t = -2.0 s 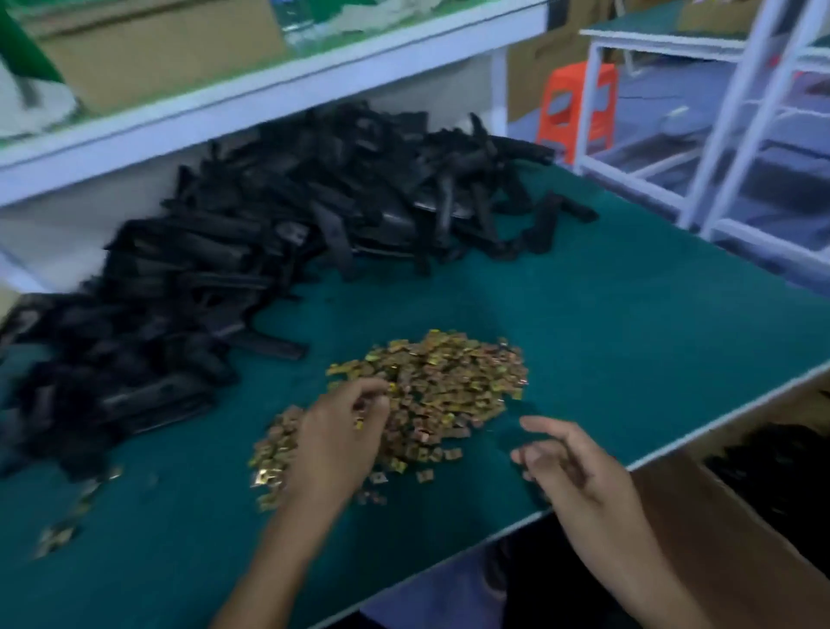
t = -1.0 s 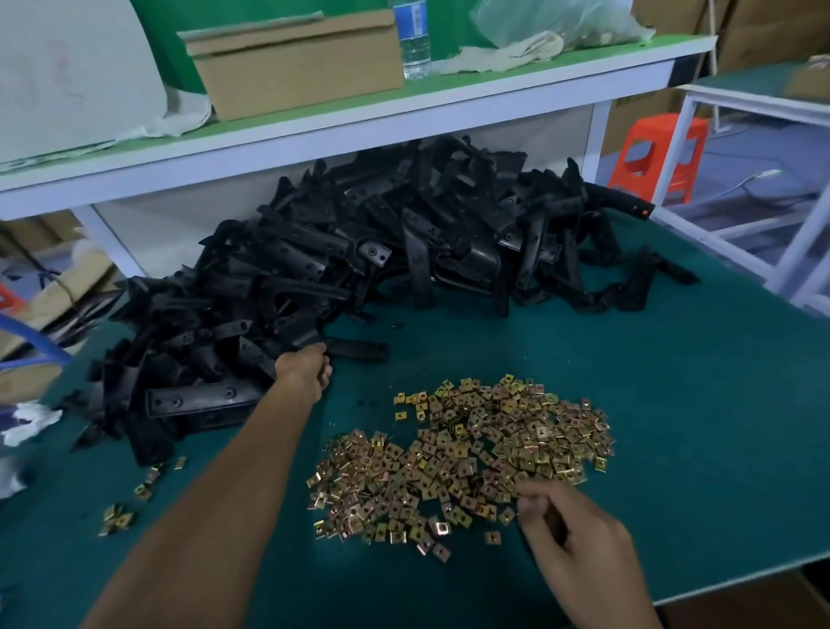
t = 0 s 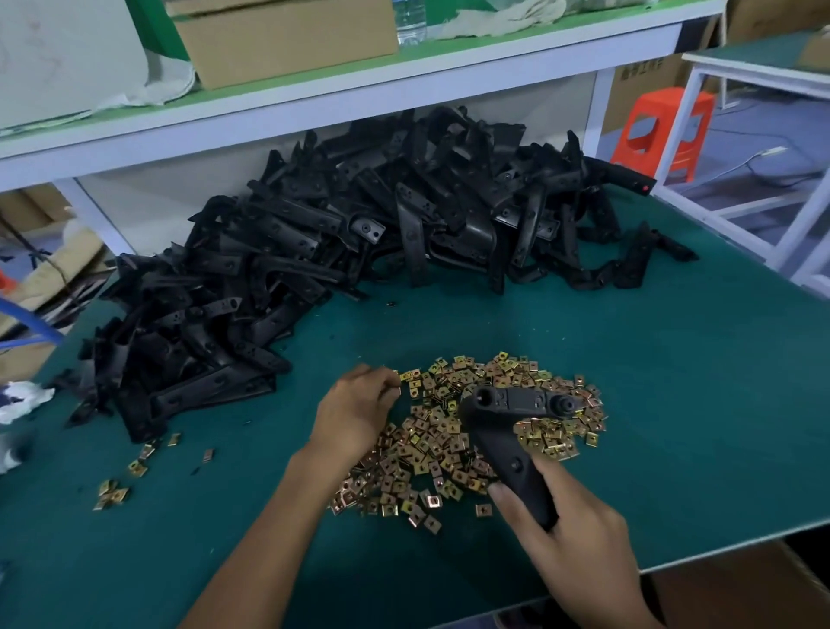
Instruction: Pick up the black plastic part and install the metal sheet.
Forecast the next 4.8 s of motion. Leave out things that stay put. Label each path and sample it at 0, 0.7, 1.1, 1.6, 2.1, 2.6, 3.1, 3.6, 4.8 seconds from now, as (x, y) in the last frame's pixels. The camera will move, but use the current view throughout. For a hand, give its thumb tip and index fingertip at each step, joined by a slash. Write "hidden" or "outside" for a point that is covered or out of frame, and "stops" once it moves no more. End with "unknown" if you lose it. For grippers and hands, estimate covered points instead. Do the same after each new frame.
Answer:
black angled plastic part: (497, 428) (466, 463) (462, 470) (465, 475) (471, 472) (465, 464) stops
small brass metal clip: hidden (418, 406) (416, 414) (430, 435) stops
small brass metal clip: hidden hidden hidden (399, 383) (399, 383) (398, 379) (390, 368) (391, 387) (389, 376)
left hand: (396, 385)/(399, 385) (415, 403)/(429, 391) (409, 415)/(434, 404) (421, 431)/(439, 426) (444, 461)/(441, 411) (391, 382)/(400, 383) (378, 362)/(389, 372) (380, 371)/(398, 371) (383, 367)/(392, 367)
right hand: (494, 488)/(505, 454) (484, 512)/(492, 471) (479, 515)/(491, 469) (479, 522)/(489, 471) (478, 515)/(482, 466) (479, 508)/(487, 471) stops

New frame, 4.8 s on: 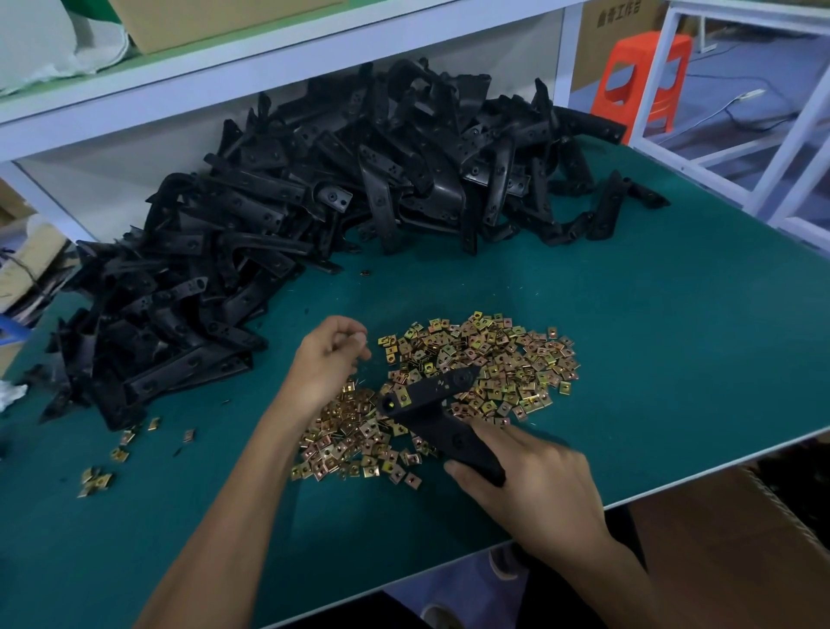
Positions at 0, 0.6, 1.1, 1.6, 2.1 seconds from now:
small brass metal clip: (362, 342) (367, 342) (373, 341) (436, 367) (432, 380)
left hand: (357, 335)/(366, 334) (396, 358)/(390, 362) (362, 344)/(367, 333) (429, 368)/(444, 354) (424, 383)/(440, 370)

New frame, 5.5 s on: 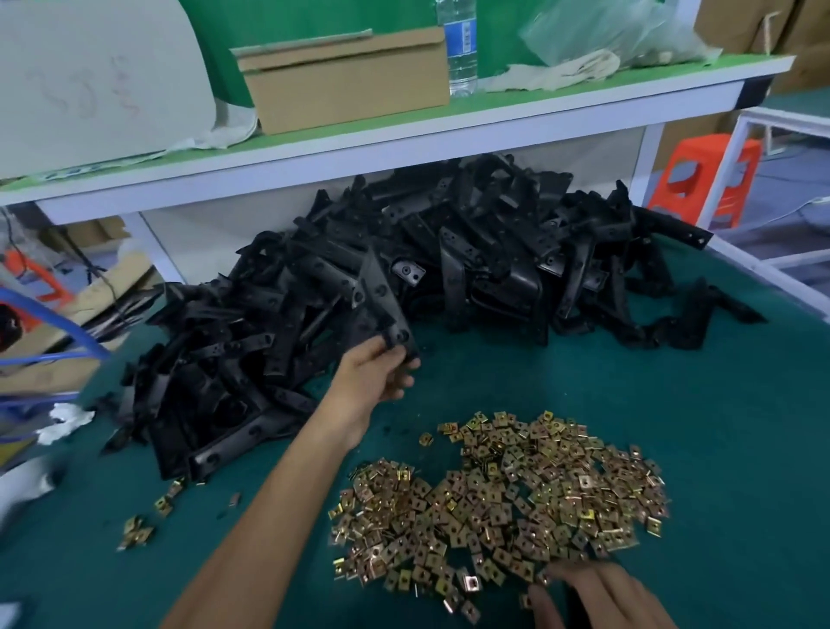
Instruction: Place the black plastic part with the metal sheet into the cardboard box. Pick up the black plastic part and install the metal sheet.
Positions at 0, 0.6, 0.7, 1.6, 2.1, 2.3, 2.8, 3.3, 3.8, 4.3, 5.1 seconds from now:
black angled plastic part: (376, 305) (709, 527) (682, 523) (554, 508) (544, 508) (549, 508) (550, 508) (550, 511) (568, 501) (498, 452) (478, 469)
small brass metal clip: hidden hidden hidden hidden hidden hidden (413, 418) (404, 430) (425, 430) (459, 507) (451, 511)
left hand: (400, 351)/(406, 355) (571, 592)/(576, 571) (482, 545)/(492, 537) (433, 416)/(441, 406) (437, 426)/(435, 421) (431, 421)/(429, 434) (405, 412)/(413, 404) (392, 428)/(395, 423) (414, 423)/(424, 435) (453, 507)/(464, 525) (442, 512)/(460, 503)
right hand: (548, 597)/(558, 594) (630, 573)/(600, 544) (630, 563)/(601, 542) (552, 590)/(560, 559) (545, 590)/(552, 572) (551, 592)/(556, 575) (554, 598)/(556, 571) (552, 598)/(559, 584) (567, 585)/(562, 582) (468, 505)/(461, 504) (454, 529)/(454, 519)

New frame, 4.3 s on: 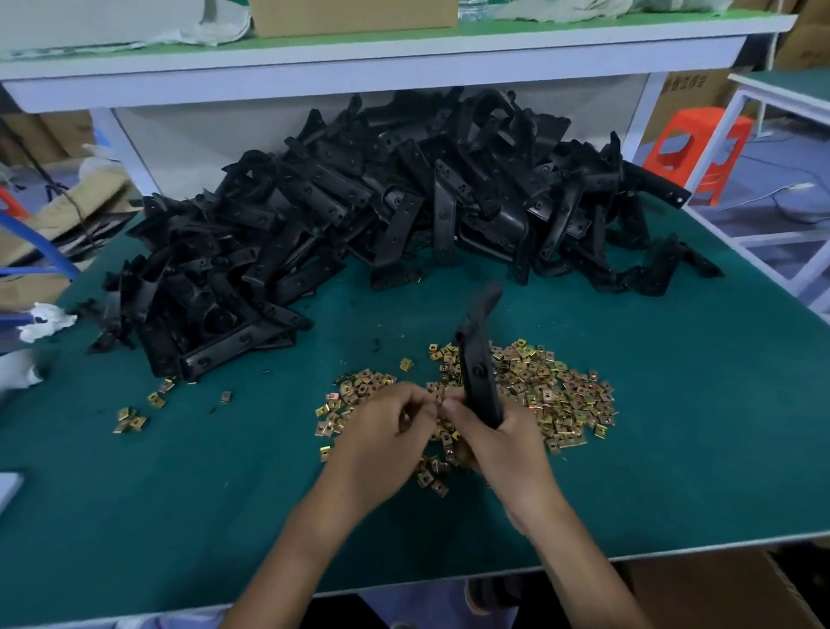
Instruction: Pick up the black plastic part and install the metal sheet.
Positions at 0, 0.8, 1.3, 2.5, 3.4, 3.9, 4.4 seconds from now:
black angled plastic part: (476, 357) (456, 374) (505, 371) (456, 419) (439, 438) stops
small brass metal clip: (437, 402) (430, 406) (394, 402) (398, 372) (413, 408) (408, 411) (409, 428)
left hand: (433, 401)/(441, 416) (421, 408)/(439, 397) (387, 408)/(397, 403) (392, 377)/(406, 367) (398, 410)/(422, 398) (391, 410)/(411, 401) (424, 446)/(426, 403)
right hand: (446, 401)/(439, 398) (431, 422)/(432, 414) (470, 406)/(467, 404) (472, 464)/(480, 422) (463, 479)/(468, 433) (461, 487)/(465, 433) (461, 487)/(463, 434)

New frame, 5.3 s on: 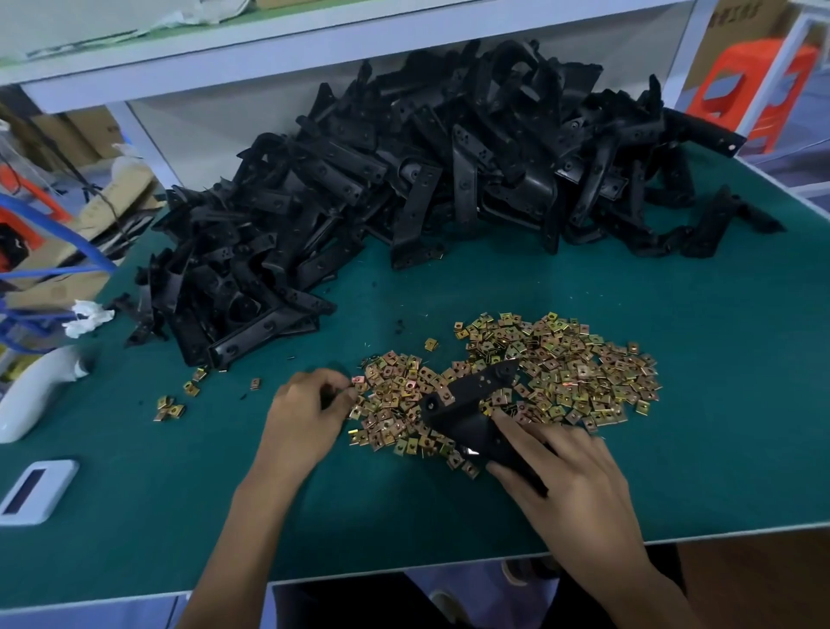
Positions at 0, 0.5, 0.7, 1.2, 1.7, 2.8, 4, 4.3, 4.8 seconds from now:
small brass metal clip: (446, 396) (443, 397) (441, 398) hidden hidden (430, 414) stops
small brass metal clip: (357, 383) (367, 362) (377, 361) (462, 373) (476, 386) (221, 372) (221, 392) stops
left hand: (349, 388)/(351, 394) (361, 366)/(372, 349) (370, 359)/(385, 358) (449, 374)/(462, 364) (464, 382)/(477, 376) (209, 390)/(210, 380) (388, 339)/(382, 347) (403, 335)/(420, 335) (456, 368)/(464, 365)

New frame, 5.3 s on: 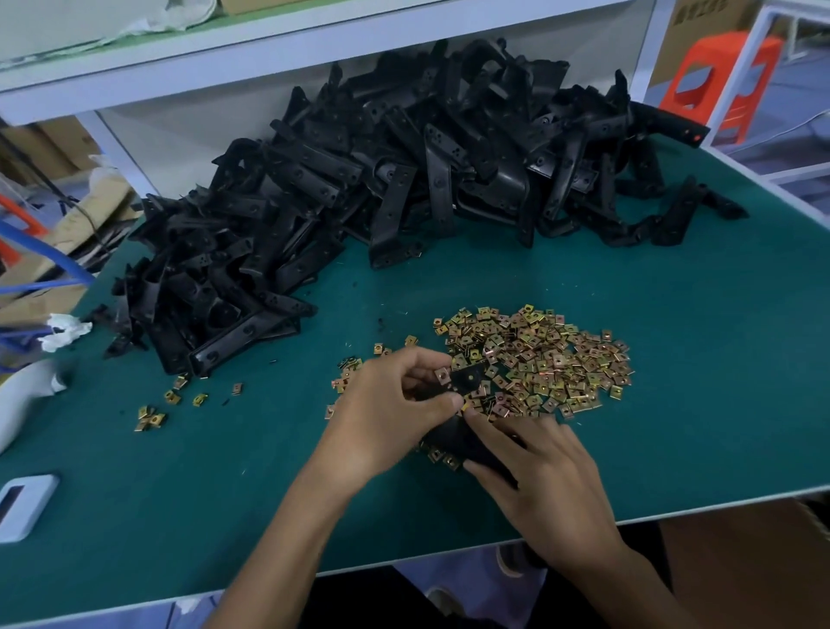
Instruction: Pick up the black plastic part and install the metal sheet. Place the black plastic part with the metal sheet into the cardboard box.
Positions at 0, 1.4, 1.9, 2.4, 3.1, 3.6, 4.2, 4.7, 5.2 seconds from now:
black angled plastic part: (389, 218) (389, 218) (389, 218) (389, 218) (388, 221) (462, 339) (486, 372) (485, 369) (487, 365)
small brass metal clip: hidden hidden hidden hidden hidden hidden hidden (418, 330) (409, 279)

